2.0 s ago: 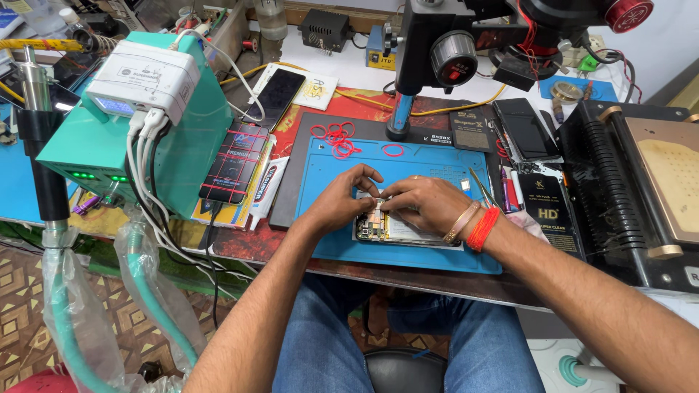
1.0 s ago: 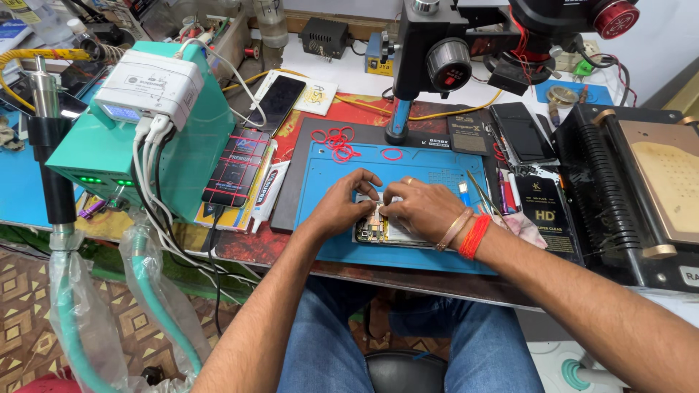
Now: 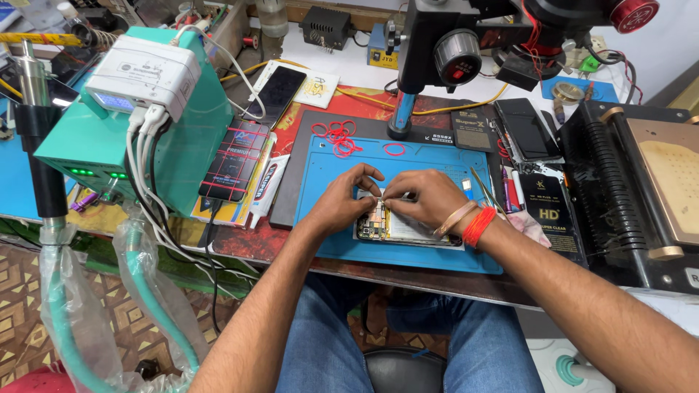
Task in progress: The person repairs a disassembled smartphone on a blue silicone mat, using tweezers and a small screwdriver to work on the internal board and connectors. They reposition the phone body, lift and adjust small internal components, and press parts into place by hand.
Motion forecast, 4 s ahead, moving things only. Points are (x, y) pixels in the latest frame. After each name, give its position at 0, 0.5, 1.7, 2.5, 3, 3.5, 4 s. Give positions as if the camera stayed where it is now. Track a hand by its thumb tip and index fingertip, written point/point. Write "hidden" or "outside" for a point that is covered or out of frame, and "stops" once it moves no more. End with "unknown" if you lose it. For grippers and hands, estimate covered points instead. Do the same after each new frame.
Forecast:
left hand: (378, 201)/(385, 178) (379, 201)/(385, 177) (379, 206)/(379, 181) (379, 206)/(381, 181) (380, 211)/(384, 187) (366, 208)/(367, 187) (369, 212)/(371, 190)
right hand: (384, 205)/(382, 199) (385, 212)/(383, 206) (414, 216)/(393, 204) (410, 222)/(384, 209) (399, 222)/(381, 208) (396, 243)/(391, 204) (420, 262)/(416, 203)

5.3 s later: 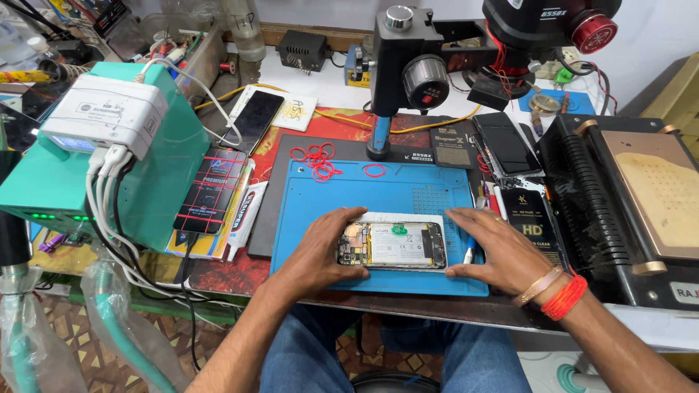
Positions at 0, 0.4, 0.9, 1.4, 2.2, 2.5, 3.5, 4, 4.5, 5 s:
flat metal pry tool: hidden hidden hidden hidden (476, 210) (467, 203) (494, 214) (480, 167) (431, 205) (384, 242)
blue-handled brush: (472, 242) (472, 242) (472, 242) (470, 231) (479, 235) (493, 236) (506, 235) (507, 232) stops
left hand: (365, 279)/(362, 209) (366, 273)/(362, 206) (365, 263)/(359, 202) (367, 264)/(360, 208) (365, 264)/(362, 211) (365, 264)/(362, 211) (369, 262)/(356, 194) (372, 266)/(349, 184) (347, 240)/(342, 204) (356, 247)/(349, 206)
right hand: (449, 276)/(448, 209) (426, 268)/(420, 211) (506, 214)/(508, 203) (479, 207)/(486, 198) (472, 189)/(486, 200) (469, 184)/(487, 185) (490, 194)/(490, 191) (488, 155)/(484, 157) (410, 196)/(400, 204) (395, 247)/(371, 234)

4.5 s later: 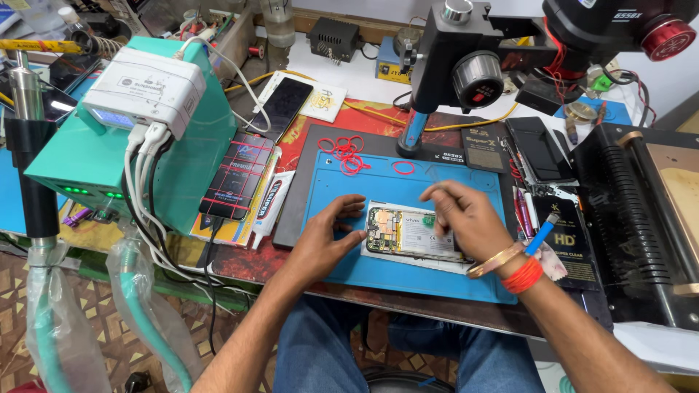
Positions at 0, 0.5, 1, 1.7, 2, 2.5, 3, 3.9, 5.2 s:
flat metal pry tool: (453, 206) (402, 240) (400, 242) (403, 236) (417, 228) (416, 214) (414, 212) stops
left hand: (365, 236)/(362, 199) (374, 244)/(370, 202) (374, 243)/(370, 198) (368, 241)/(370, 206) (349, 211)/(348, 196) (315, 182)/(313, 176) (338, 195)/(337, 190) (374, 239)/(376, 212) (365, 243)/(365, 226)
right hand: (433, 196)/(422, 203) (413, 246)/(389, 231) (407, 248)/(388, 233) (410, 243)/(388, 227) (412, 238)/(394, 219) (416, 223)/(406, 205) (412, 221)/(405, 207) stops

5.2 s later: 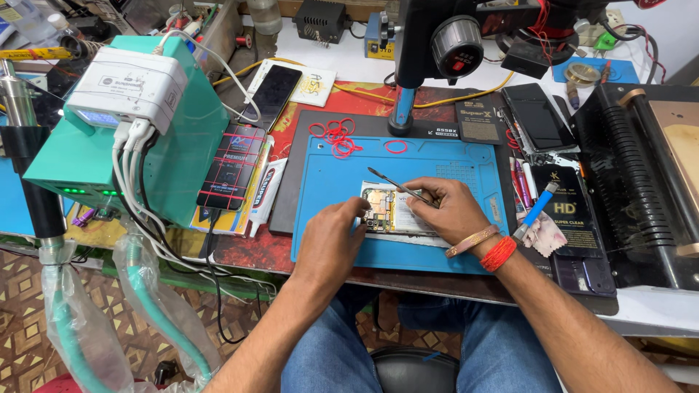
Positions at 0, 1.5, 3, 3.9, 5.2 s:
flat metal pry tool: (408, 191) (351, 185) (367, 185) stops
left hand: (365, 225)/(364, 208) (362, 203)/(362, 182) (360, 214)/(368, 198) (371, 216)/(371, 196) (371, 217)/(373, 198)
right hand: (408, 201)/(402, 189) (512, 175)/(524, 168) (436, 195)/(438, 187) (424, 205)/(427, 196) (422, 205)/(424, 197)

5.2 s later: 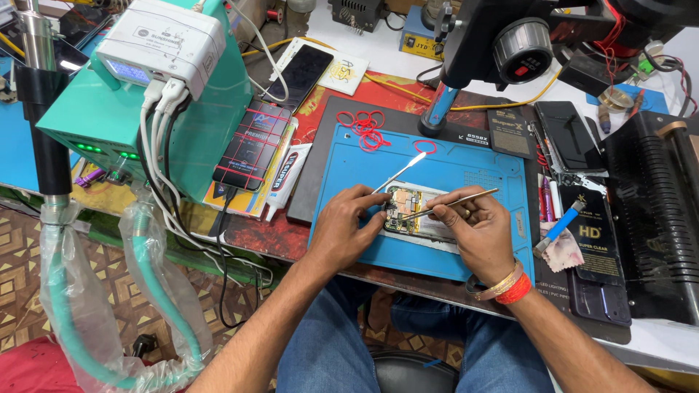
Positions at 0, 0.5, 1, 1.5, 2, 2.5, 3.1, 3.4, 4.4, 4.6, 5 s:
flat metal pry tool: (387, 182) (386, 182) (387, 182) (386, 182) (383, 182) (375, 177) (376, 174) (398, 168) (480, 158) (481, 161) (476, 166)
metal tweezers: (450, 204) (452, 204) (450, 203) (452, 205) (452, 205) (453, 201) (499, 167) (494, 180) hidden hidden hidden
left hand: (385, 215)/(388, 196) (383, 213)/(387, 197) (382, 214)/(387, 196) (385, 213)/(387, 196) (389, 213)/(387, 195) (371, 202)/(382, 191) (369, 197)/(377, 180) (385, 199)/(397, 185) (393, 220)/(405, 197) (391, 224)/(403, 200) (391, 226)/(403, 199)
right hand: (437, 210)/(440, 201) (438, 210)/(442, 200) (437, 209)/(440, 201) (439, 209)/(441, 201) (439, 209)/(442, 202) (442, 205)/(445, 197) (488, 177)/(501, 163) (483, 185)/(493, 170) (452, 178)/(453, 172) (453, 182)/(454, 176) (447, 187)/(449, 179)

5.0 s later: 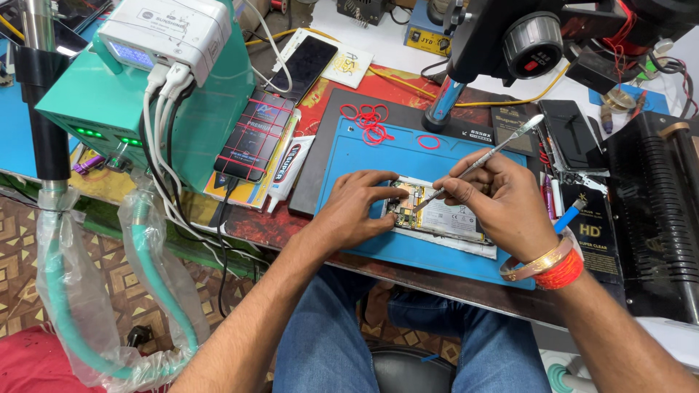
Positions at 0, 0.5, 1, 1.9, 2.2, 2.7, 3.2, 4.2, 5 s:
flat metal pry tool: (478, 163) (463, 173) (449, 180) (448, 178) (441, 176) (432, 175) (433, 169) (440, 171) (439, 176)
right hand: (449, 183)/(451, 175) (434, 192)/(440, 186) (423, 200)/(430, 190) (421, 199)/(428, 189) (415, 199)/(423, 192) (403, 200)/(419, 196) (406, 196)/(409, 192) (408, 196)/(406, 196) (414, 202)/(415, 195)

